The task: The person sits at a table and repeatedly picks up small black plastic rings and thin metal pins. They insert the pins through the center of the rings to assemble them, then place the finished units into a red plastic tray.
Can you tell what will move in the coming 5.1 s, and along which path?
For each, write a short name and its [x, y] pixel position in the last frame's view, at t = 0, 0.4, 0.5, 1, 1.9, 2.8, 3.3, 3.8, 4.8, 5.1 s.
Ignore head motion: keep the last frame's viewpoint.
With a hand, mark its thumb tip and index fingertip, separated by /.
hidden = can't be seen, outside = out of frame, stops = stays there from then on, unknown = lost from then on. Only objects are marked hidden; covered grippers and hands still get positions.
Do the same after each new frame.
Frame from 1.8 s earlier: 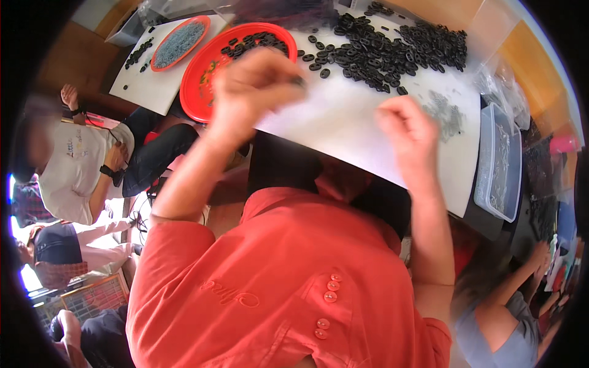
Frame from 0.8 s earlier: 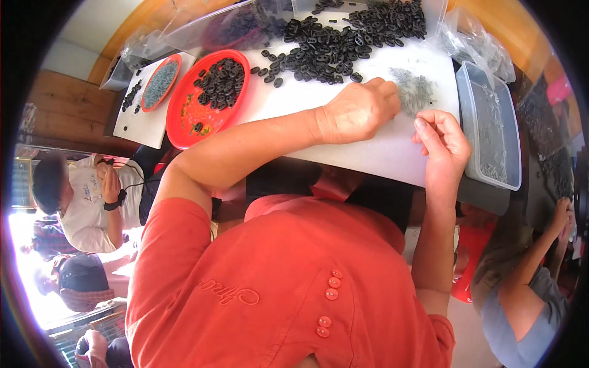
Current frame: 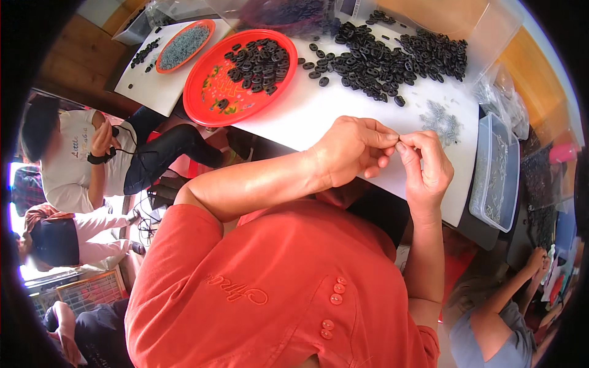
small black plastic insert: hidden hidden hidden [365, 117] [375, 120] [369, 123] [370, 119] [365, 126] [341, 105] [336, 100]
left hand: [392, 136]/[394, 142] [363, 88]/[370, 85] [364, 87]/[371, 84] [359, 115]/[359, 110] [371, 119]/[371, 122] [367, 127]/[366, 127] [369, 120]/[368, 123] [362, 131]/[361, 133] [338, 107]/[339, 112] [333, 102]/[336, 108]
right hand: [406, 141]/[409, 140] [404, 139]/[409, 140] [405, 139]/[410, 140] [405, 141]/[409, 141] [383, 123]/[385, 122] [375, 125]/[380, 132] [380, 121]/[382, 122] [371, 128]/[372, 132] [368, 99]/[362, 93] [353, 96]/[353, 96]

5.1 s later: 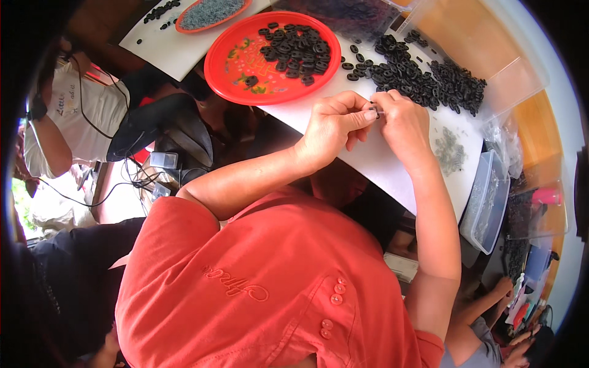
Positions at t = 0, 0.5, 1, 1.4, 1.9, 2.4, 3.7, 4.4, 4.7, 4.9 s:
small black plastic insert: [375, 110] [383, 116] [395, 118] [400, 120] hidden hidden hidden hidden hidden hidden
black oval plastic ring: hidden [401, 116] [409, 120] [406, 121] [400, 131] [400, 134] [396, 157] [401, 151] hidden hidden
left hand: [372, 112]/[371, 117] [381, 116]/[378, 121] [395, 119]/[390, 124] [399, 124]/[395, 125] [398, 142]/[403, 123] [398, 150]/[404, 129] [393, 173]/[397, 153] [399, 164]/[398, 144] [324, 46]/[329, 30] [362, 97]/[371, 83]
right hand: [383, 108]/[383, 108] [405, 118]/[405, 111] [413, 124]/[415, 115] [409, 125]/[410, 116] [410, 128]/[408, 125] [410, 131]/[402, 138] [406, 151]/[398, 160] [416, 151]/[407, 157] [454, 174]/[456, 172] [442, 175]/[443, 171]

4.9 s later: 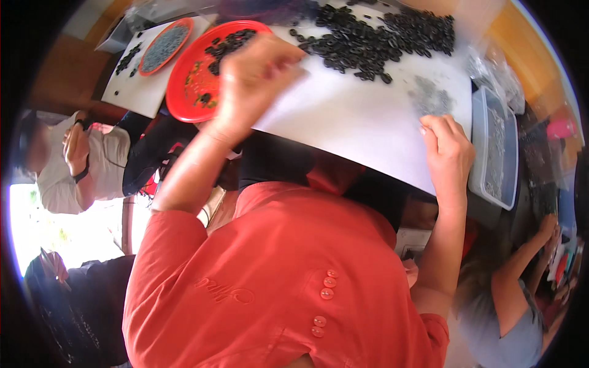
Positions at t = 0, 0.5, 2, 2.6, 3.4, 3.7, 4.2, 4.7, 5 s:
small black plastic insert: hidden hidden hidden hidden [336, 95] [336, 94] [335, 100] [335, 101] [344, 106]
left hand: [300, 74]/[301, 57] [362, 134]/[362, 126] [363, 113]/[366, 121] [320, 61]/[322, 55] [325, 95]/[325, 91] [333, 86]/[333, 81] [335, 96]/[332, 89] [329, 102]/[326, 94] [343, 110]/[340, 108]
right hand: [428, 130]/[428, 125] [429, 131]/[425, 126] [379, 118]/[379, 111] [388, 110]/[392, 109] [387, 110]/[389, 109] [386, 110]/[390, 108] [384, 110]/[388, 108] [381, 111]/[386, 110] [369, 109]/[373, 107]

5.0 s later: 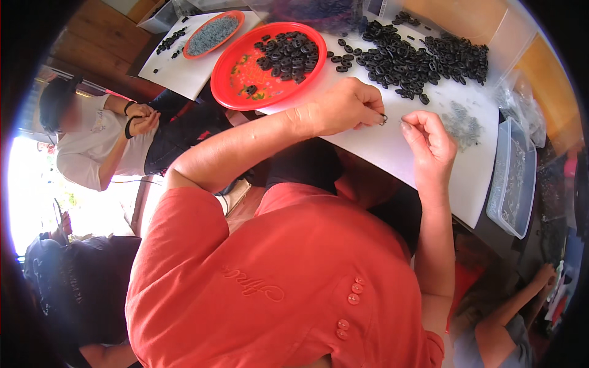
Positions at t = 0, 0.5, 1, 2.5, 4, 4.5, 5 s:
black oval plastic ring: hidden hidden hidden [343, 63] [379, 110] [373, 115] [392, 111]
left hand: [381, 122]/[378, 121] [390, 120]/[389, 122] [391, 125]/[391, 125] [379, 126]/[379, 125] [386, 73]/[388, 75] [384, 77]/[385, 79] [379, 86]/[380, 88]
right hand: [405, 124]/[409, 124] [404, 121]/[408, 120] [400, 123]/[404, 124] [352, 70]/[351, 66] [383, 110]/[382, 102] [377, 119]/[380, 113] [395, 114]/[397, 110]

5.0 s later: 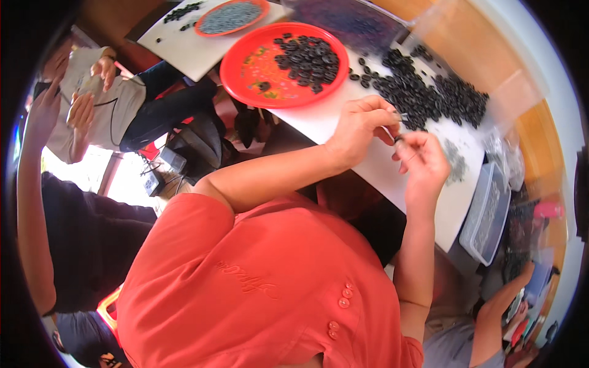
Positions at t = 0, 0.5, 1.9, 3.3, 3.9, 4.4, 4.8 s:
black oval plastic ring: [399, 140] [413, 135] [403, 143] [404, 155] hidden hidden hidden
left hand: [394, 115]/[394, 116] [399, 131]/[396, 135] [400, 152]/[409, 136] [405, 169]/[404, 157] [340, 68]/[347, 51] [421, 168]/[432, 150] [415, 207]/[441, 167]
right hand: [401, 143]/[404, 140] [418, 137]/[417, 130] [412, 143]/[414, 131] [412, 151]/[401, 160] [444, 153]/[437, 150] [465, 181]/[468, 178] [453, 184]/[458, 183]

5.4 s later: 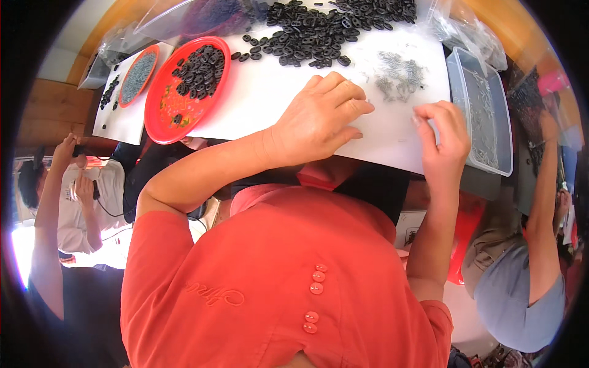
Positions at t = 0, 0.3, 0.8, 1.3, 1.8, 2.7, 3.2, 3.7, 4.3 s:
left hand: [353, 133]/[369, 106] [344, 127]/[352, 111] [349, 132]/[351, 122] [352, 117]/[356, 125] [339, 112]/[343, 119] [313, 64]/[311, 60] [304, 90]/[299, 85] [312, 93]/[306, 87] [303, 99]/[301, 94]
right hand: [421, 120]/[421, 114] [414, 146]/[413, 139] [412, 142]/[412, 137] [367, 121]/[368, 116] [352, 115]/[354, 112] [371, 88]/[369, 87] [371, 93]/[370, 90] [359, 100]/[362, 97] [357, 102]/[360, 100]

